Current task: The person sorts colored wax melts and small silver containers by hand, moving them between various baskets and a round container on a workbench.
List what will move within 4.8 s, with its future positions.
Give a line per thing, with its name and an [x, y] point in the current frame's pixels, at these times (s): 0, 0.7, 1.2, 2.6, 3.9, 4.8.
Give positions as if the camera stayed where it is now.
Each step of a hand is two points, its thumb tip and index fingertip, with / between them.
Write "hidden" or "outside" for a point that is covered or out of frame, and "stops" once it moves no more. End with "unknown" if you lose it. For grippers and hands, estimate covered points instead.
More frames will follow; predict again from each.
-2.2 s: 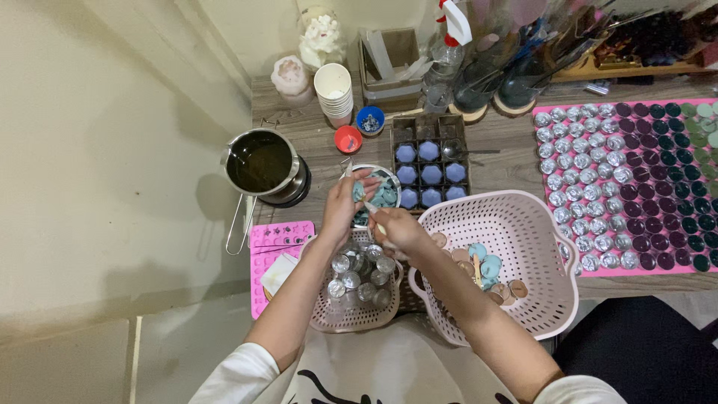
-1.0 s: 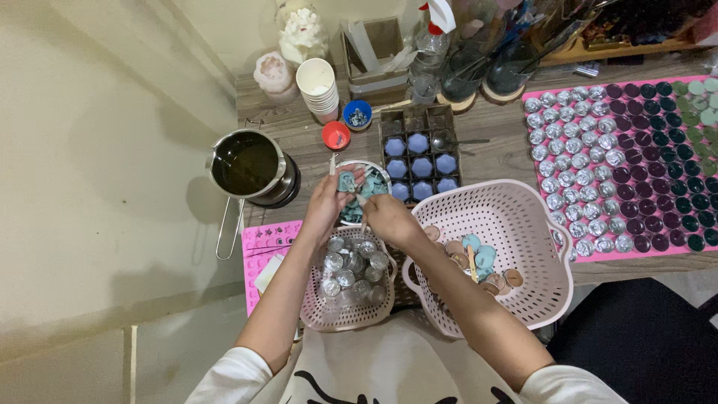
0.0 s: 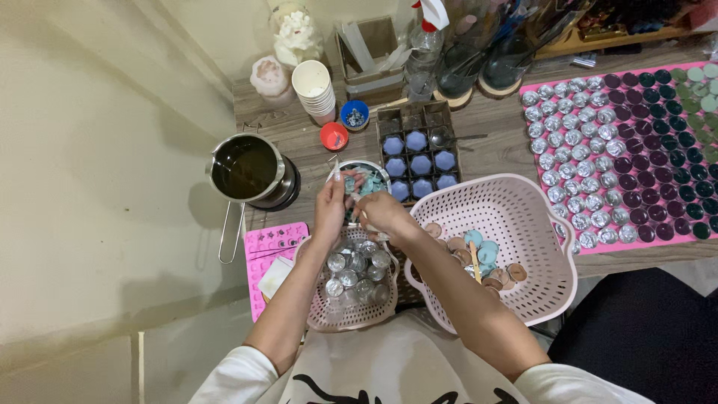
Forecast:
thin gold metal tool: [378, 237] hidden hidden [374, 188] [407, 195] [513, 256]
silver tealight tin: [349, 185] [347, 186] [341, 181] [340, 182] [344, 228] hidden
left hand: [340, 177]/[356, 175] [336, 172]/[356, 174] [330, 170]/[344, 164] [332, 174]/[340, 184] [334, 226]/[336, 223] [373, 246]/[373, 239]
right hand: [359, 203]/[355, 215] [368, 206]/[368, 212] [382, 200]/[387, 206] [381, 194]/[380, 185] [410, 202]/[411, 190] [521, 249]/[519, 243]

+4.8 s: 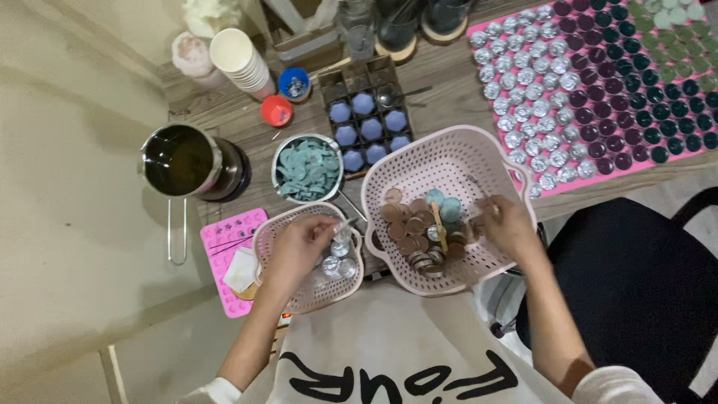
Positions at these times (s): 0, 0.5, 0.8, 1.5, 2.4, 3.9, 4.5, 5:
thin gold metal tool: [480, 215] hidden hidden hidden [472, 175] [511, 199] [478, 172] [361, 169]
silver tealight tin: hidden hidden hidden hidden hidden hidden [440, 177] [355, 185]
teal wax disc: hidden hidden hidden hidden hidden hidden [440, 177] [355, 185]
left hand: [329, 231]/[329, 223] [331, 174]/[327, 166] [366, 179]/[362, 167] [437, 223]/[443, 210] [435, 235]/[431, 221] [457, 210]/[472, 194] [454, 190]/[457, 174] [353, 200]/[353, 173]
right hand: [487, 208]/[484, 201] [440, 207]/[450, 190] [430, 194]/[435, 188] [465, 212]/[472, 216] [477, 192]/[484, 187] [519, 216]/[521, 204] [481, 191]/[488, 183] [365, 178]/[368, 171]

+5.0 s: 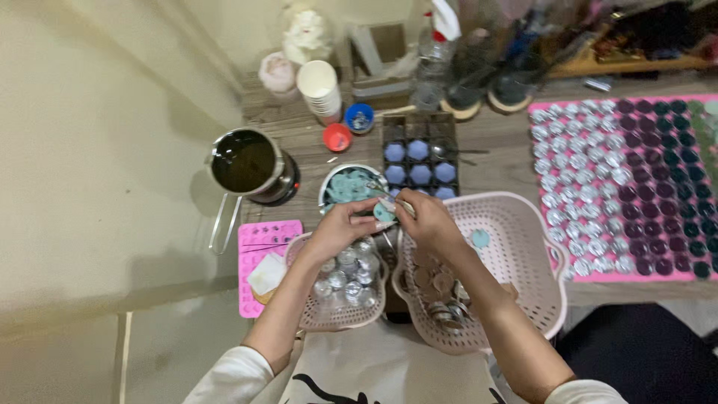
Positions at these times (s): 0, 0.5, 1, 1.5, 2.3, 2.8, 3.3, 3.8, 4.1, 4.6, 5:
thin gold metal tool: [393, 199] [331, 193] [334, 189] [325, 169] [338, 164] [331, 170] [347, 160] [347, 175] [356, 176] [505, 214] [473, 232]
silver tealight tin: [384, 212] [328, 209] [331, 203] [326, 187] [322, 197] [329, 191] [331, 190] [320, 201] [324, 234] hidden hidden
teal wax disc: [384, 212] [328, 209] [331, 203] [326, 187] [323, 197] [330, 191] [333, 187] [349, 189] hidden hidden hidden
silver tealight tin: hidden [463, 249] [463, 249] [463, 249] [463, 249] [463, 249] [463, 249] [463, 249] [463, 249] [463, 249] [469, 236]
teal wax disc: hidden [463, 249] [463, 249] [463, 249] [463, 249] [463, 249] [463, 249] [463, 249] [463, 249] [463, 249] [469, 236]
left hand: [379, 226]/[383, 201] [329, 222]/[324, 204] [326, 217]/[324, 201] [317, 192]/[327, 181] [300, 190]/[323, 187] [322, 191]/[323, 177] [318, 177]/[339, 177] [305, 194]/[321, 191] [314, 231]/[327, 233] [330, 246]/[327, 230] [362, 231]/[363, 219]
right hand: [396, 208]/[399, 202] [334, 209]/[347, 203] [342, 200]/[352, 205] [331, 185]/[337, 192] [337, 189]/[336, 200] [335, 192]/[334, 192] [340, 185]/[332, 189] [348, 187]/[358, 191] [351, 188]/[370, 193] [492, 227]/[502, 227] [469, 244]/[479, 248]

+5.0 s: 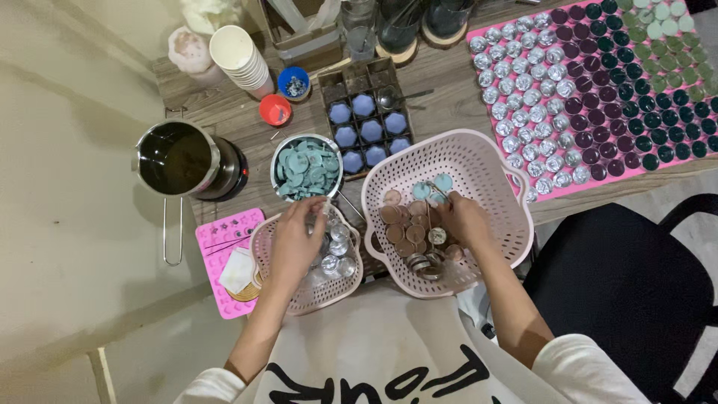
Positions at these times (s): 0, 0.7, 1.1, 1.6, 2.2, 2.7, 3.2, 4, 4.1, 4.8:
thin gold metal tool: [441, 192] [431, 179] [397, 182] [370, 173] [317, 179] [314, 167] [306, 162] [370, 165] [379, 171] [447, 181]
silver tealight tin: [436, 198] [420, 193] [389, 196] [357, 194] [303, 198] [293, 194] [282, 220] [308, 157] [312, 159] hidden
teal wax disc: [436, 198] [420, 193] [389, 196] [357, 194] [303, 196] [293, 191] [306, 176] hidden hidden hidden
left hand: [322, 212]/[322, 199] [411, 196]/[417, 177] [379, 191]/[397, 196] [352, 199]/[359, 187] [299, 193]/[316, 186] [293, 191]/[296, 171] [272, 223]/[293, 223] [303, 160]/[298, 149] [306, 159]/[301, 147] [306, 238]/[303, 226]
right hand: [438, 205]/[449, 207] [430, 199]/[425, 217] [399, 196]/[403, 201] [366, 191]/[364, 197] [310, 195]/[317, 198] [306, 185]/[310, 195] [304, 169]/[319, 169] [369, 176]/[377, 182] [385, 184]/[389, 186] [446, 179]/[460, 176]

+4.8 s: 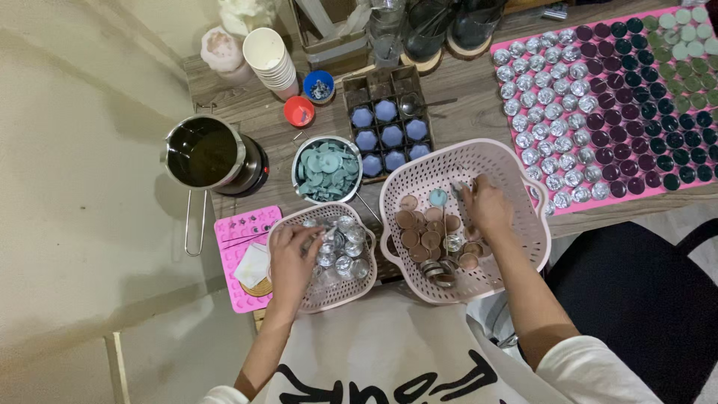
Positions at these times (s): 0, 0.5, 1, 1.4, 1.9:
thin gold metal tool: [463, 191] [463, 183] [416, 178] [382, 185] [380, 185]
teal tealight in silver tin: [460, 195] [461, 191] [401, 202] [362, 212] [345, 207]
left hand: [322, 240]/[319, 228] [345, 225]/[343, 213] [401, 204]/[401, 203] [366, 203]/[368, 189] [340, 186]/[368, 190]
right hand: [463, 189]/[477, 186] [463, 183]/[466, 183] [409, 197]/[404, 206] [379, 202]/[381, 206] [368, 199]/[368, 207]

